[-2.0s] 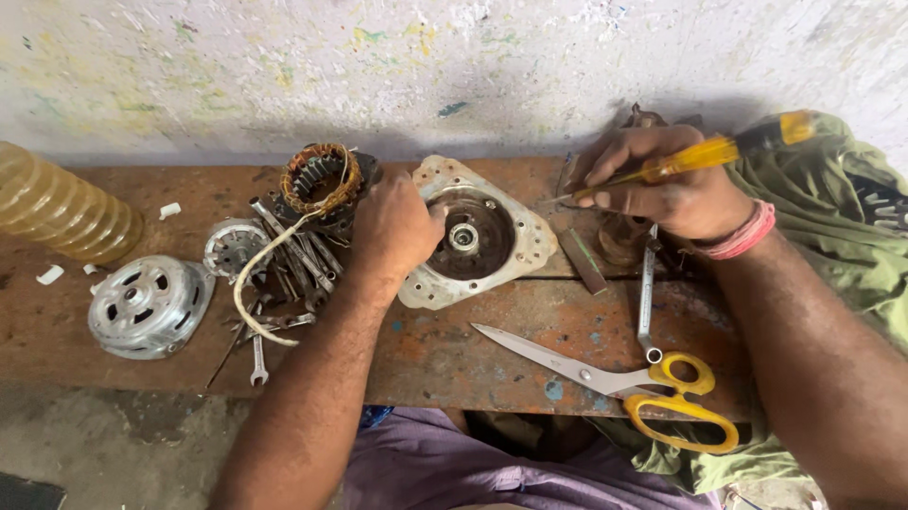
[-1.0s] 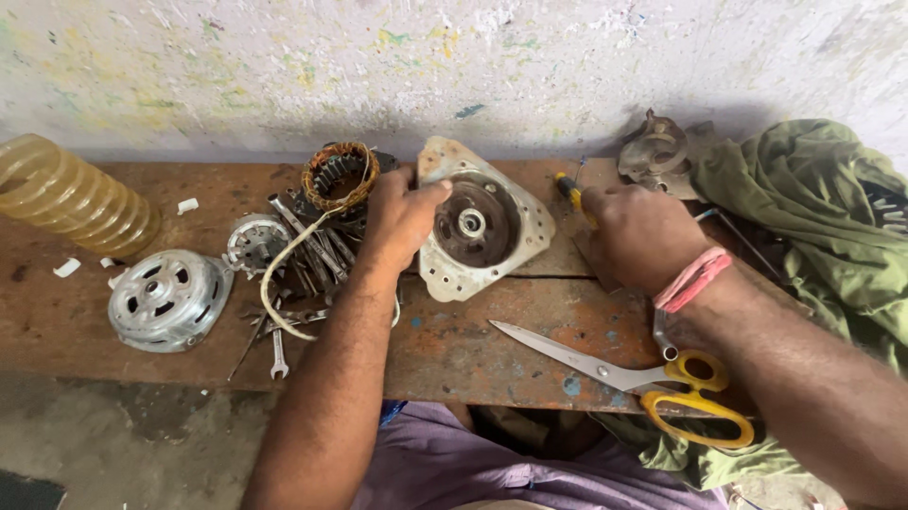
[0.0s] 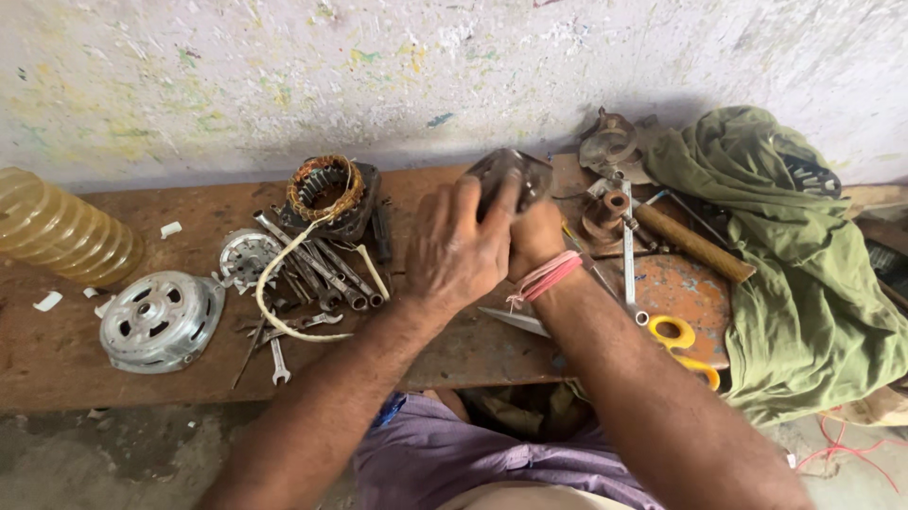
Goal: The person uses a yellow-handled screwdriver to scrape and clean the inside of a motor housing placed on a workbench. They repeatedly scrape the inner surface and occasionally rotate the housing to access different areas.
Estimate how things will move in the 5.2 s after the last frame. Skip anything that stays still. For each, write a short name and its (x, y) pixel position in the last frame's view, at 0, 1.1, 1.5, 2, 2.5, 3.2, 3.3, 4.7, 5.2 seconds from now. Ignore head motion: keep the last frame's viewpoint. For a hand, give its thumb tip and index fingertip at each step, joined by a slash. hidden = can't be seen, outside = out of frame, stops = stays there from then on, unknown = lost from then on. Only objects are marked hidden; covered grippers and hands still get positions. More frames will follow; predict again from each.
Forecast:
triangular metal motor housing: (508, 181) (483, 231) (459, 229) stops
left hand: (510, 215)/(509, 170) (493, 198)/(484, 170) (526, 222)/(540, 206) (534, 218)/(542, 206) (499, 215)/(494, 207) (288, 187)/(285, 185) (297, 197)/(294, 194) (507, 282)/(501, 281) (441, 253)/(434, 254)
right hand: (504, 169)/(489, 175) (629, 149)/(544, 154) (619, 159)/(535, 163) (618, 152)/(535, 150) (581, 185)/(518, 180) (476, 357)/(467, 341) (478, 357)/(467, 340) (515, 300)/(520, 279) (509, 343)/(518, 327)

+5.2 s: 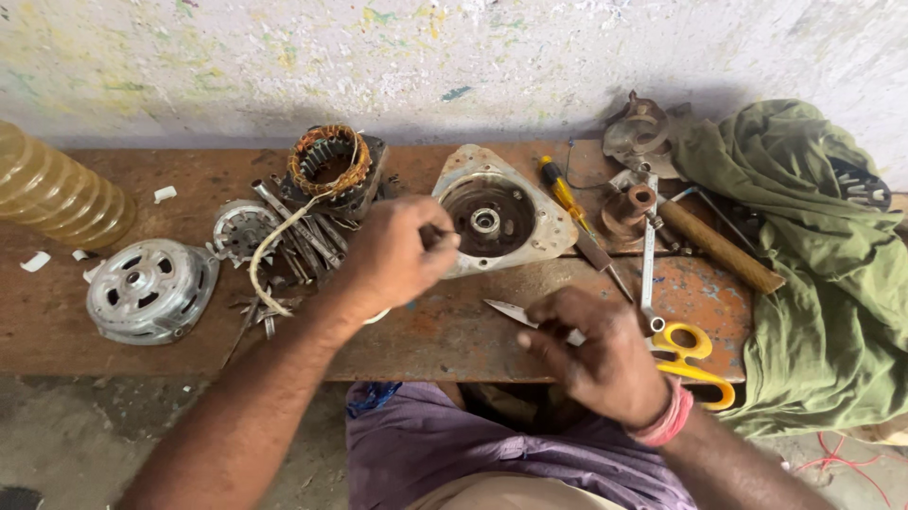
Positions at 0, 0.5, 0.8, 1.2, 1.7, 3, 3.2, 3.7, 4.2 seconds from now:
yellow-handled screwdriver: (567, 201) (567, 201) (567, 201) (567, 201) (567, 201) (567, 201) (567, 201) (567, 201) (594, 195)
left hand: (454, 241)/(447, 242) (337, 251)/(327, 245) (354, 262)/(352, 253) (363, 267)/(363, 258) (350, 309)/(352, 298) (417, 233)/(406, 191) (455, 203)/(425, 164) (469, 190)/(437, 171) (463, 192)/(441, 173)
right hand: (522, 340)/(532, 324) (494, 355)/(503, 339) (494, 354)/(501, 341) (494, 358)/(501, 342) (492, 358)/(499, 343) (580, 292)/(585, 276) (633, 261)/(649, 244) (611, 283)/(619, 258) (643, 241)/(650, 209)

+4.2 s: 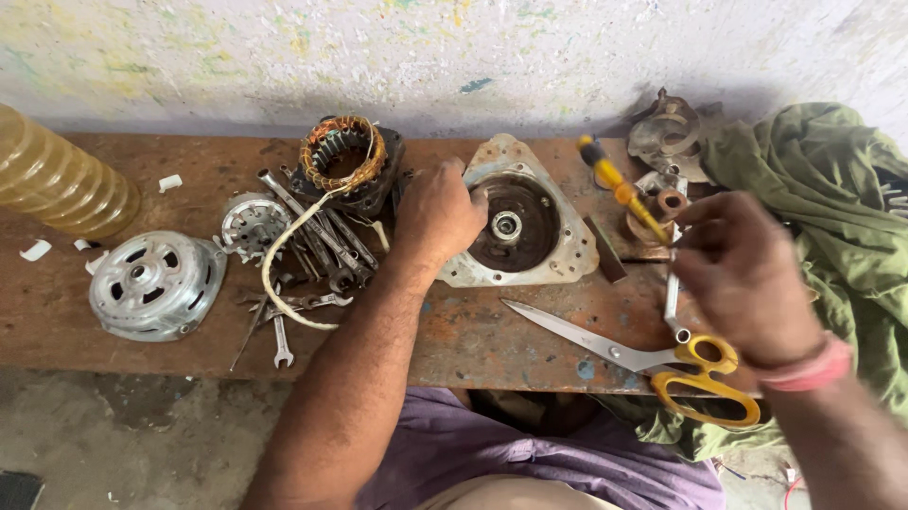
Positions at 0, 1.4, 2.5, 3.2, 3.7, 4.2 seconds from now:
yellow-handled screwdriver: (634, 205) (636, 192) (617, 198) (608, 208) (602, 190) (632, 193)
left hand: (484, 192)/(460, 171) (470, 190)/(461, 169) stops
right hand: (680, 254)/(689, 220) (557, 205)/(564, 193) (559, 213)/(569, 220) (555, 216)/(562, 220) (556, 200)/(564, 203) (572, 214)/(575, 214)

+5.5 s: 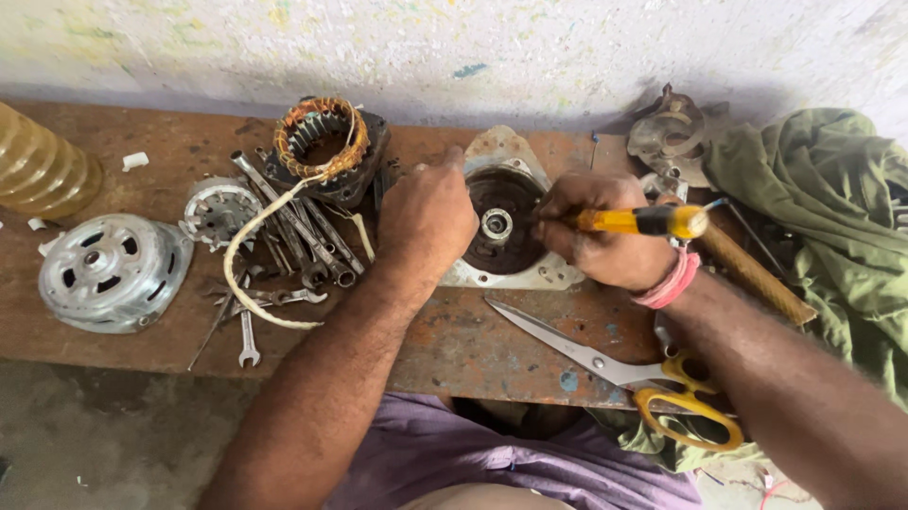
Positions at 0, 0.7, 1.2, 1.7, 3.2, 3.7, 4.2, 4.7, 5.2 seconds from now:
yellow-handled screwdriver: (610, 221) (591, 261) (616, 244) (617, 242) (604, 227) (649, 218) (611, 234) (624, 226) (617, 210)
right hand: (543, 233)/(549, 225) (534, 264)/(545, 256) (543, 255)/(543, 249) (552, 256)/(554, 251) (539, 256)/(542, 254) (566, 231)/(566, 229) (554, 242)/(562, 236) (558, 245)/(557, 240) (552, 243)/(552, 236)

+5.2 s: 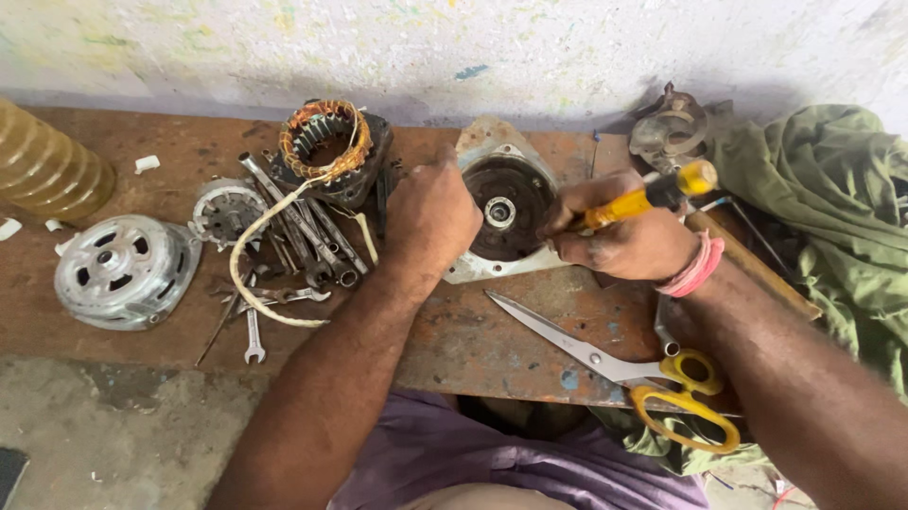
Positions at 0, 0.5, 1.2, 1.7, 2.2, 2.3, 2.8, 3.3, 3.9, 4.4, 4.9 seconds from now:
yellow-handled screwdriver: (619, 208) (614, 213) (611, 217) (605, 220) (613, 214) (606, 214) (613, 209) (614, 215) (615, 212) (704, 141) (716, 144)
left hand: (455, 192)/(443, 154) (457, 193)/(445, 154) (459, 198)/(440, 147) (456, 193)/(441, 147) (458, 193)/(444, 149) (457, 192)/(444, 149) (457, 194)/(443, 149) (457, 193)/(442, 148) (455, 194)/(443, 152) (473, 161)/(458, 128) (541, 197)/(527, 187)
right hand: (554, 242)/(554, 235) (554, 246)/(550, 239) (554, 243)/(547, 233) (551, 245)/(543, 235) (553, 247)/(547, 238) (549, 240)/(546, 230) (550, 236)/(549, 229) (547, 246)/(547, 246) (550, 242)/(548, 240) (603, 161)/(600, 159) (625, 154)/(619, 152)

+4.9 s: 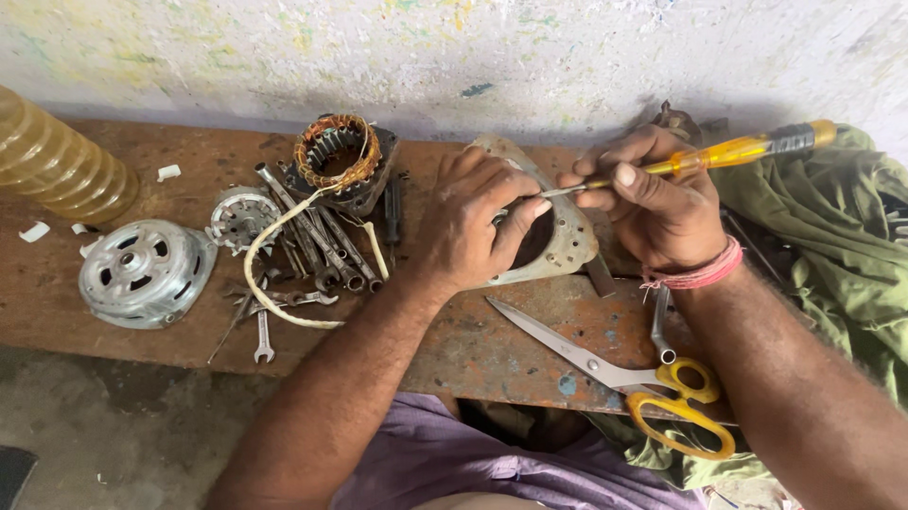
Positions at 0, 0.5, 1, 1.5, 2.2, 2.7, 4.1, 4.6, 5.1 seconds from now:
yellow-handled screwdriver: (705, 159) (694, 194) (615, 218) (595, 239) (613, 230) (621, 221) (605, 239) (611, 231) (619, 214)
left hand: (543, 207)/(530, 198) (437, 160)/(422, 147) (476, 199)/(455, 163) (467, 205)/(450, 167) stops
right hand: (621, 167)/(616, 166) (601, 190)/(601, 199) (560, 214)/(564, 201) (553, 217)/(556, 212) (552, 222)/(559, 220) (555, 218)/(560, 221) (558, 213)/(565, 221) (556, 222)/(561, 220) (553, 213)/(561, 221)

